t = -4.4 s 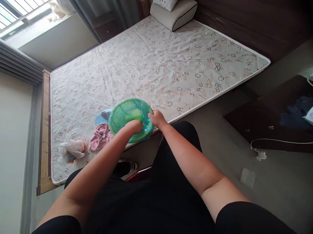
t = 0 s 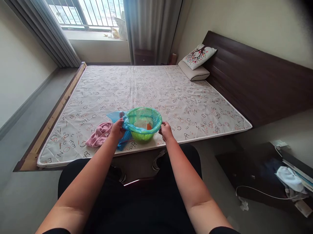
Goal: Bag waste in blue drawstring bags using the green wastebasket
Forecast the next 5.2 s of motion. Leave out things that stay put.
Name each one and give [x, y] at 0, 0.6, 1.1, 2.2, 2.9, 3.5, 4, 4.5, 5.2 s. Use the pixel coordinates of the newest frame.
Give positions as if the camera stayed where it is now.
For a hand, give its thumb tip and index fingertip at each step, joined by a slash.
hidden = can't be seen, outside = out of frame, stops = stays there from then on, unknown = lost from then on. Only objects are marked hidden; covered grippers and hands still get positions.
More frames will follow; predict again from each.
blue drawstring bag: [142, 122] [145, 130] [147, 132] [148, 133] [147, 132] [147, 130] [151, 125] [151, 123] [148, 134]
left hand: [126, 121]/[123, 119] [128, 134]/[128, 132] [131, 138]/[128, 133] [128, 138]/[129, 135] [129, 116]/[128, 115] [130, 105]/[130, 98] [128, 100]/[127, 91] [109, 109]/[105, 96] unknown
right hand: [159, 125]/[160, 123] [162, 137]/[162, 137] [154, 146]/[157, 144] [159, 147]/[163, 145] [169, 130]/[170, 130] [170, 109]/[169, 106] [171, 100]/[172, 98] [182, 104]/[186, 103] [154, 120]/[147, 113]

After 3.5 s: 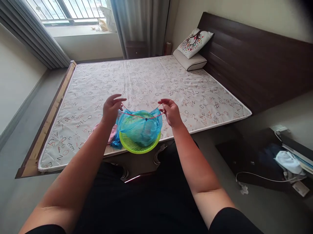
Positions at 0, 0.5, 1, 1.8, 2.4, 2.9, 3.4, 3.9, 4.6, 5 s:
blue drawstring bag: [141, 127] [144, 122] [143, 120] [139, 132] [143, 131] [146, 128] [149, 127] [150, 133] [146, 127] [146, 133]
left hand: [122, 103]/[120, 96] [118, 98]/[115, 88] [97, 109]/[90, 96] unknown
right hand: [163, 104]/[163, 100] [164, 94]/[164, 92] [175, 97]/[180, 95] [145, 117]/[136, 110] [139, 110]/[141, 111] [148, 101]/[151, 105] [150, 103]/[152, 105] [149, 121]/[151, 125] [163, 114]/[159, 110] [146, 120]/[143, 109]

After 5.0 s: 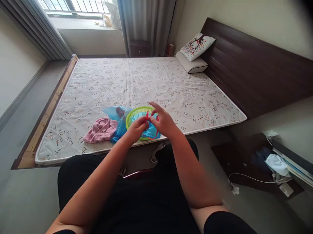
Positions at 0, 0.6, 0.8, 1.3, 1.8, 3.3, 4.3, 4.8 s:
left hand: [151, 123]/[150, 123] [151, 129]/[153, 129] [151, 125]/[152, 117] [155, 127]/[151, 135] [155, 129]/[154, 133] [149, 128]/[148, 130] [147, 129]/[151, 129] [148, 135]/[153, 136]
right hand: [150, 117]/[147, 106] [154, 118]/[152, 116] [152, 118]/[156, 124] [143, 117]/[145, 118] [155, 113]/[152, 114] [145, 129]/[144, 128] [148, 124]/[145, 120] [150, 120]/[155, 119]

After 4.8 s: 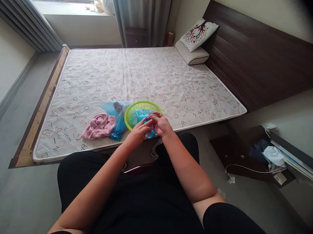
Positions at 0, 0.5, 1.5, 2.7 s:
left hand: [148, 131]/[152, 132] [133, 119]/[134, 120] [133, 123]/[135, 123] [112, 116]/[114, 119]
right hand: [150, 115]/[154, 114] [162, 108]/[165, 108] [162, 110]/[167, 110] [168, 111]/[171, 111]

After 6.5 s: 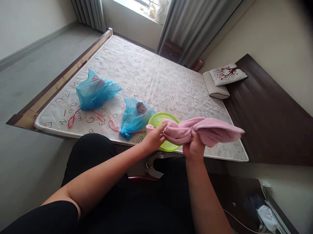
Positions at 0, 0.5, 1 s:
green plastic wastebasket: [165, 131] [164, 133] [171, 134]
pink towel: [197, 131] [164, 132] [162, 125]
left hand: [167, 137]/[171, 125] [164, 127]/[167, 126] [158, 135]/[156, 125]
right hand: [192, 130]/[194, 123] [172, 139]/[171, 127] [159, 125]/[160, 124]

